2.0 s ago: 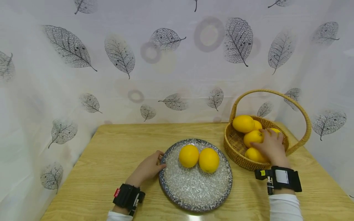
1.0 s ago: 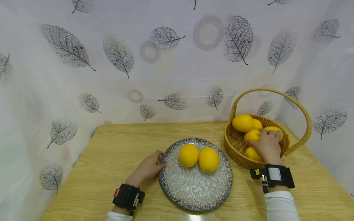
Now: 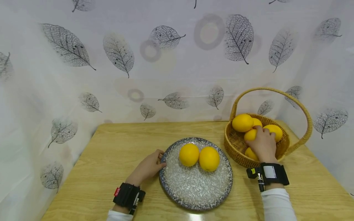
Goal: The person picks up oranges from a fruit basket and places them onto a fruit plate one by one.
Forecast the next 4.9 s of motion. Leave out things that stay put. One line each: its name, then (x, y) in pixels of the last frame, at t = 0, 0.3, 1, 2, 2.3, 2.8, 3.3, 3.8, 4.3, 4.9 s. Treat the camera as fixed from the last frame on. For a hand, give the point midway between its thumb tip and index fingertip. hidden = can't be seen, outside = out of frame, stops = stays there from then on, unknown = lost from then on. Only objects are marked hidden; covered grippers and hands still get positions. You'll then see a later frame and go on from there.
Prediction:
yellow orange: (254, 137) (254, 136) (254, 136) (256, 132) (256, 130) (255, 124) (248, 123) (239, 122) (219, 126) (195, 138)
right hand: (252, 134) (253, 134) (253, 134) (256, 128) (255, 126) (255, 122) (247, 120) (238, 120) (217, 124) (192, 137)

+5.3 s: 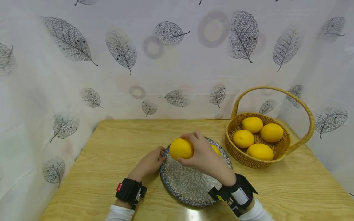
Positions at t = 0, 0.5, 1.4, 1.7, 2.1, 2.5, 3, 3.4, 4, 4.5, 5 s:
yellow orange: (181, 149) (174, 161) (176, 169) (177, 170) stops
right hand: (179, 149) (170, 162) (171, 167) (170, 169) (170, 170) (171, 169) (170, 170) (170, 171) (170, 172) stops

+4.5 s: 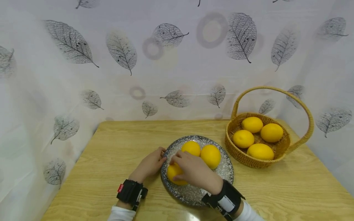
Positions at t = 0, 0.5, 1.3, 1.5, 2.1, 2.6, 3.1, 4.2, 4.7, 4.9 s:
right hand: (172, 173) (172, 173) (171, 173) (176, 166) (195, 145) (209, 136) (225, 129) (246, 125) (249, 128) (250, 131)

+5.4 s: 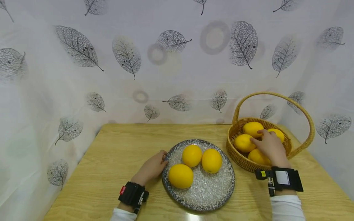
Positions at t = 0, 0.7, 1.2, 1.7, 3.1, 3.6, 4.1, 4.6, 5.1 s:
yellow orange: (245, 143) (245, 143) (240, 142) stops
right hand: (254, 136) (256, 137) (237, 137) stops

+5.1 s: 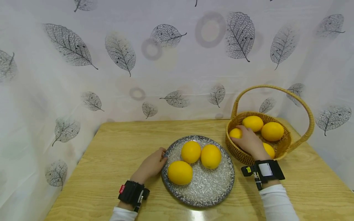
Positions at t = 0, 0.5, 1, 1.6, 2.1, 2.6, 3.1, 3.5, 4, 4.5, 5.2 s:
yellow orange: (237, 136) (237, 136) (237, 135) (237, 135) (237, 135) (239, 132) (239, 127) (236, 126) (227, 129) (217, 134) (214, 138)
right hand: (234, 132) (234, 132) (234, 132) (234, 132) (234, 132) (235, 129) (236, 124) (232, 123) (223, 126) (213, 130) (209, 135)

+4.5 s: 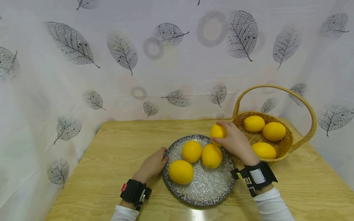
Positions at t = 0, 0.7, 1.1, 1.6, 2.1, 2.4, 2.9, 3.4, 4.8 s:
yellow orange: (218, 134) (216, 138) (214, 143) (210, 146) (209, 146) (209, 146) (210, 146) (212, 147) (217, 147)
right hand: (215, 130) (211, 135) (208, 140) (205, 143) (204, 141) (205, 141) (205, 141) (207, 140) (210, 137)

